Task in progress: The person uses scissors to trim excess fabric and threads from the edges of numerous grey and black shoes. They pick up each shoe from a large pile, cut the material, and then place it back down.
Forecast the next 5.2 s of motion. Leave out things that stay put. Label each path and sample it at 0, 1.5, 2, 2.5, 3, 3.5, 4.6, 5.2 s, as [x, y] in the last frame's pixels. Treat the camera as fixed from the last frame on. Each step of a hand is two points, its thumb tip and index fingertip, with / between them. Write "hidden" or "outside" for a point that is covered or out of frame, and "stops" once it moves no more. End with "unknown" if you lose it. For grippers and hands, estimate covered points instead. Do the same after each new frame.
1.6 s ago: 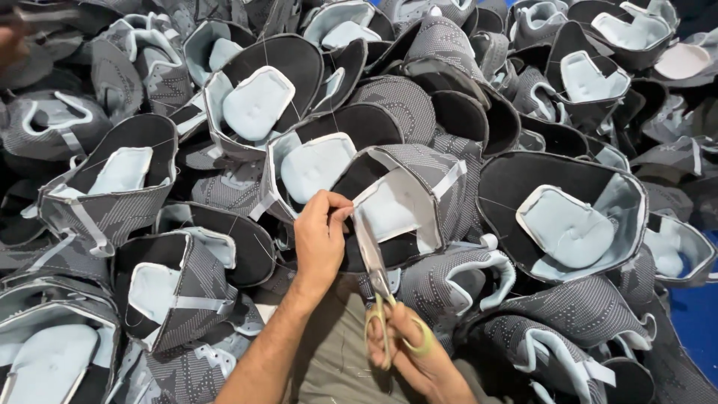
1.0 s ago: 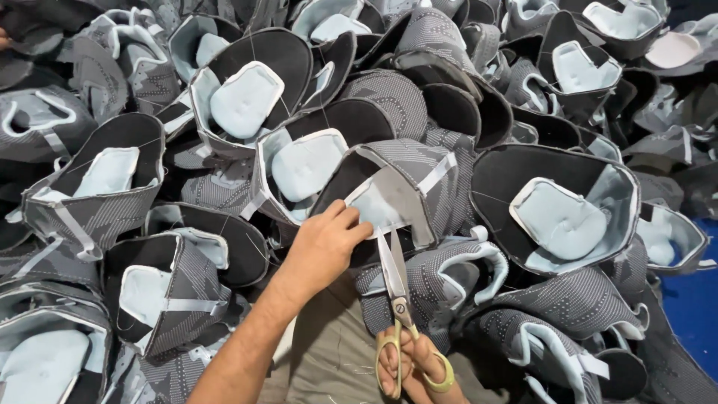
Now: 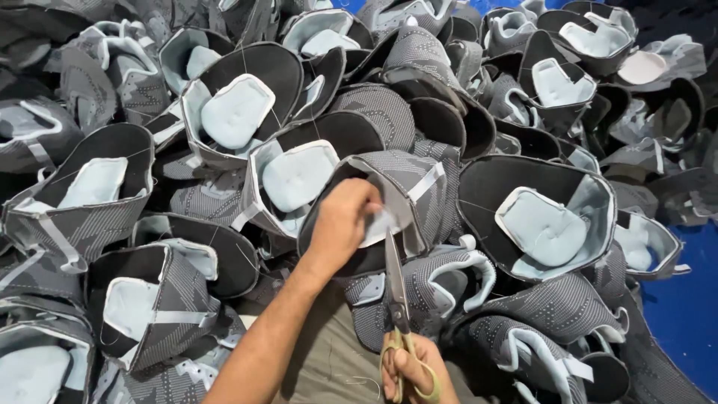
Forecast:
scissors with yellowish handles: [399, 312] [406, 281] [404, 279] [401, 284] [406, 312] [413, 345] [393, 340] [385, 323]
left hand: [379, 208]/[378, 203] [379, 202]/[374, 201] [375, 205]/[370, 203] [369, 204]/[364, 203] [236, 198]/[211, 171] [338, 209]/[312, 180] [297, 260]/[271, 237] [324, 259]/[303, 231]
right hand: [401, 352]/[395, 367] [429, 310]/[404, 333] [410, 307]/[404, 331] [423, 306]/[401, 334] [407, 351]/[399, 359] [390, 384]/[395, 377] [383, 394]/[386, 384] [399, 369]/[384, 370]

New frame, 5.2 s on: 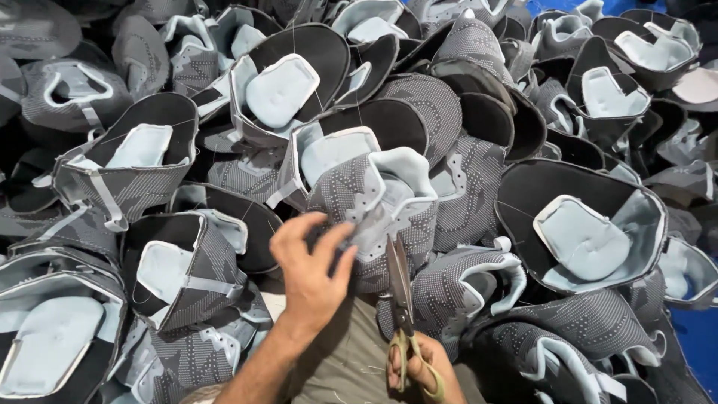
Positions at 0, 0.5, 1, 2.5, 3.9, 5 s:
scissors with yellowish handles: [404, 318] [403, 314] [404, 291] [397, 299] [393, 292] [465, 326]
grey and black shoe upper: [372, 219] [373, 214] [371, 214] [368, 217] [368, 217] [386, 199]
left hand: [353, 247]/[336, 216] [378, 216]/[371, 210] [371, 215]/[363, 207] [359, 219]/[351, 214] [362, 220]/[357, 213] [389, 265]/[400, 237]
right hand: [416, 365]/[399, 364] [415, 363]/[400, 362] [431, 337]/[403, 347] [404, 340]/[398, 353] [415, 335]/[395, 349] [442, 372]/[433, 368]

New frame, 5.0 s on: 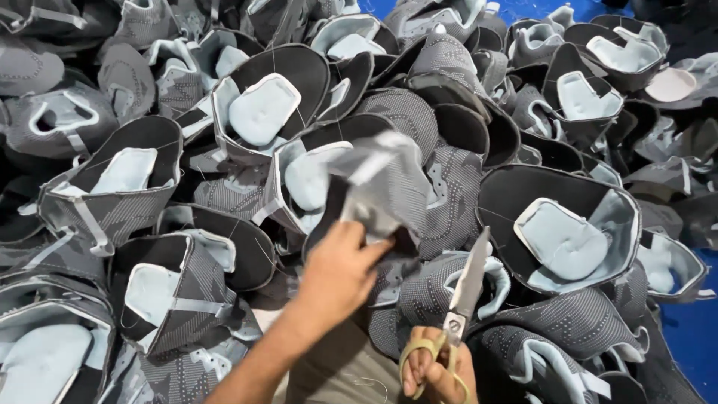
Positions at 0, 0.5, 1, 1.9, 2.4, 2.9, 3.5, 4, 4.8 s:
scissors with yellowish handles: [454, 323] [412, 334] [428, 297] [399, 332] [393, 340] [382, 335] [423, 339] [447, 311] [417, 325]
grey and black shoe upper: [370, 202] [386, 216] [358, 253] [381, 211] [382, 214] [384, 215] [386, 211] [372, 216] [293, 225]
left hand: [377, 266]/[386, 239] [365, 230]/[351, 198] [353, 255]/[355, 225] [352, 285]/[338, 236] [348, 268]/[341, 249] [338, 259]/[335, 259] [359, 211]/[330, 171] [374, 273]/[389, 248] [273, 234]/[253, 216]
right hand: [433, 369]/[426, 366] [389, 376]/[394, 374] [401, 327]/[400, 334] [432, 379]/[391, 379] [434, 386]/[392, 390] [420, 376]/[395, 392] [429, 394]/[408, 385] [417, 338]/[413, 341] [406, 370]/[398, 363]

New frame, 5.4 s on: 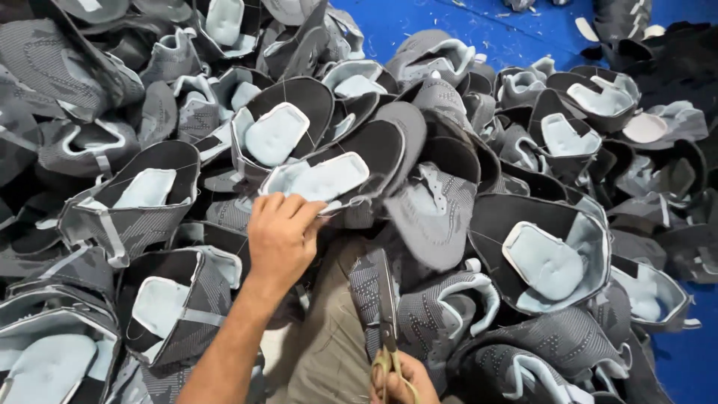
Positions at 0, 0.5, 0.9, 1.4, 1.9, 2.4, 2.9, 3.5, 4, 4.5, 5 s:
scissors with yellowish handles: [388, 337] [368, 284] [358, 292] [363, 269] [354, 261] [304, 240] [338, 291] [332, 295] [446, 352] [450, 327] [443, 342]
grey and black shoe upper: [331, 180] [316, 204] [318, 205] [298, 214] [257, 212] [234, 241] [251, 252] [228, 235] [343, 235] [397, 240] [409, 236]
left hand: [320, 224]/[325, 211] [320, 245]/[315, 235] [315, 247]/[308, 239] [284, 242]/[272, 237] [228, 238]/[216, 232] [194, 281]/[182, 276] [238, 317]/[248, 306] [232, 286]/[229, 277] [362, 274]/[369, 256] [406, 317]/[417, 317] [372, 264]/[357, 231]
right hand: [398, 374]/[376, 365] [381, 313]/[359, 334] [371, 319]/[341, 334] [355, 296]/[350, 321] [333, 286]/[335, 301] [298, 258]/[308, 279] [351, 300]/[323, 326] [331, 328]/[329, 340] [408, 384]/[416, 384] [424, 367]/[429, 369] [413, 383]/[420, 382]

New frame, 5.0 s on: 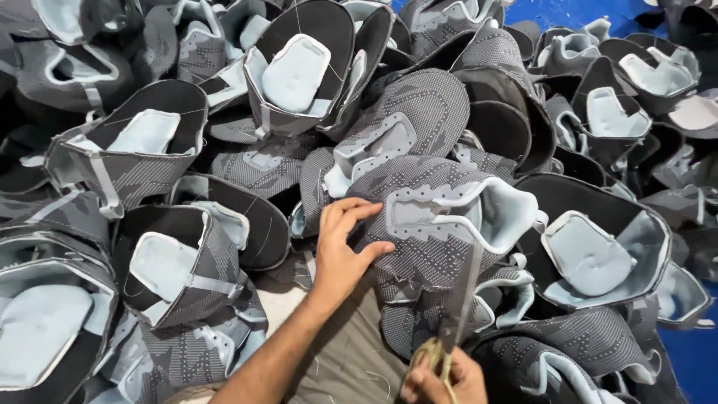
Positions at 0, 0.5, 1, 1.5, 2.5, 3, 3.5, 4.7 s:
scissors with yellowish handles: [451, 331] [400, 304] [401, 299] [407, 297] [424, 324] [409, 323] [403, 319] [441, 301]
grey and black shoe upper: [438, 222] [433, 217] [436, 222] [434, 226] [427, 212] [427, 211] [424, 213] [429, 218]
left hand: [391, 249]/[378, 210] [377, 221]/[373, 221] [378, 201]/[377, 195] [353, 205]/[347, 187] [372, 279]/[380, 249] [390, 239]/[389, 235] [365, 228]/[367, 222] [431, 218]/[427, 209]
right hand: [416, 370]/[422, 369] [425, 352]/[394, 360] [423, 338]/[388, 346] [438, 344]/[386, 341] [408, 365]/[405, 368] [424, 362]/[404, 377] [442, 365]/[397, 371] [452, 335]/[425, 352]

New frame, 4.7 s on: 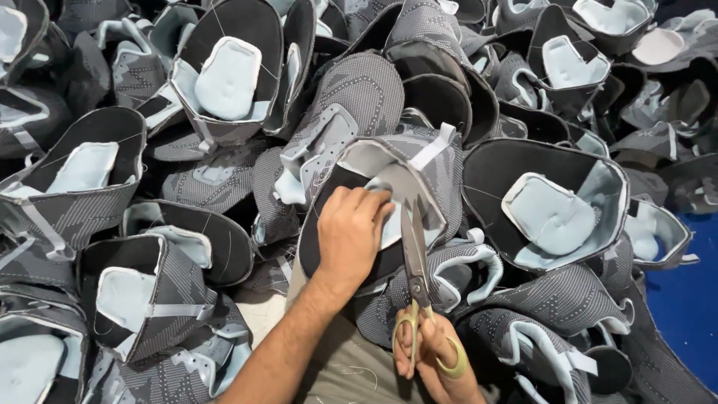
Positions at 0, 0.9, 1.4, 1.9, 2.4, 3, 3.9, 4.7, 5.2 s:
scissors with yellowish handles: [417, 287] [424, 296] [406, 286] [405, 288] [386, 282] [375, 246] [383, 269] [409, 315] [416, 349]
grey and black shoe upper: [387, 208] [387, 207] [385, 209] [388, 212] [390, 215] [385, 218] [383, 218] [390, 205] [371, 170]
left hand: [393, 207]/[386, 198] [388, 224]/[381, 216] [378, 214]/[371, 214] [354, 195]/[323, 154] [334, 161]/[329, 163] [312, 167]/[309, 171] [252, 178]/[249, 176] [304, 220]/[298, 217] [294, 223]/[297, 207]
right hand: [430, 320]/[408, 341] [448, 343]/[419, 350] [427, 320]/[405, 342] [410, 320]/[403, 344] [417, 320]/[381, 334] [399, 283]/[370, 304] [395, 302]/[381, 322] [443, 362]/[400, 367] [392, 377]/[397, 376]

